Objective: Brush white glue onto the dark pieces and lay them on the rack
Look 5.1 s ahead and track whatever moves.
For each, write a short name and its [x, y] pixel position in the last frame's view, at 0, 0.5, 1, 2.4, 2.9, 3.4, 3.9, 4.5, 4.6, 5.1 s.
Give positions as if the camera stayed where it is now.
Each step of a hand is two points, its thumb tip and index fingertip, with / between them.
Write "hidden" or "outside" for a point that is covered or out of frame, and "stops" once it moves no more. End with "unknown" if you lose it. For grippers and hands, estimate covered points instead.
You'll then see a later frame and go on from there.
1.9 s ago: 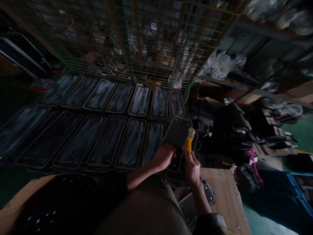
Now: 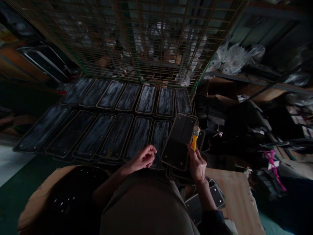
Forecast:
yellow-handled glue brush: [195, 140] [193, 140] [192, 139] [189, 167] [197, 122] [181, 156] [189, 140] [193, 120] [194, 118] [194, 122]
left hand: [155, 156]/[154, 156] [152, 167]/[152, 168] [165, 157]/[161, 159] [165, 157]/[161, 159] [164, 157]/[161, 157] [165, 156]/[163, 157] [164, 155]/[162, 158] [165, 155]/[167, 147] stops
right hand: [194, 156]/[188, 145] [191, 153]/[187, 145] [192, 154]/[189, 146] [197, 166]/[191, 165] [201, 124]/[199, 122] [189, 158]/[185, 157] [199, 137]/[197, 138] [202, 117]/[199, 118] [202, 116]/[200, 117] [202, 123]/[199, 123]

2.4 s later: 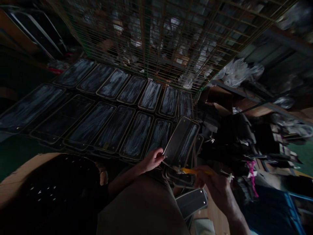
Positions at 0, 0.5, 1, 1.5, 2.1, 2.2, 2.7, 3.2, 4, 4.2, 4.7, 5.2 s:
yellow-handled glue brush: [192, 172] [202, 128] [184, 160] [192, 144] [197, 125] [198, 124] [199, 128] [197, 138] [183, 161] [186, 170] [212, 149] [217, 163]
left hand: [165, 158]/[161, 159] [164, 157]/[161, 157] [166, 157]/[163, 157] [165, 156]/[163, 158] [165, 155]/[167, 147] [166, 155]/[167, 147] [165, 156]/[167, 149] [165, 155]/[166, 148] [167, 155]/[168, 150] [168, 155]/[169, 152] stops
right hand: [201, 172]/[194, 169] [206, 131]/[203, 128] [193, 163]/[187, 161] [204, 144]/[200, 143] [207, 124]/[203, 124] [208, 123]/[204, 123] [207, 130]/[203, 129] [201, 144]/[199, 141] [192, 165]/[188, 163] [197, 172]/[191, 172] [219, 156]/[216, 153] [225, 167]/[220, 165]

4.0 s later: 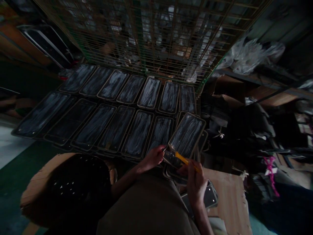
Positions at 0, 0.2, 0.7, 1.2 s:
yellow-handled glue brush: [182, 159] [185, 168] [214, 146] [219, 161]
right hand: [191, 163]/[187, 161] [196, 170]/[191, 170] [221, 153]/[219, 150] [227, 165]/[223, 163]

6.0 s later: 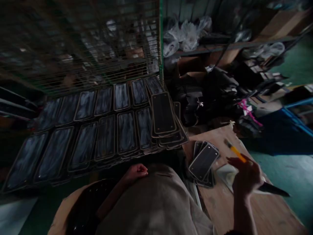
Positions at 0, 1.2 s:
yellow-handled glue brush: [237, 153] [243, 185]
left hand: [146, 174]/[145, 171] [170, 171]/[162, 171]
right hand: [247, 163]/[240, 156] [244, 186]/[242, 185]

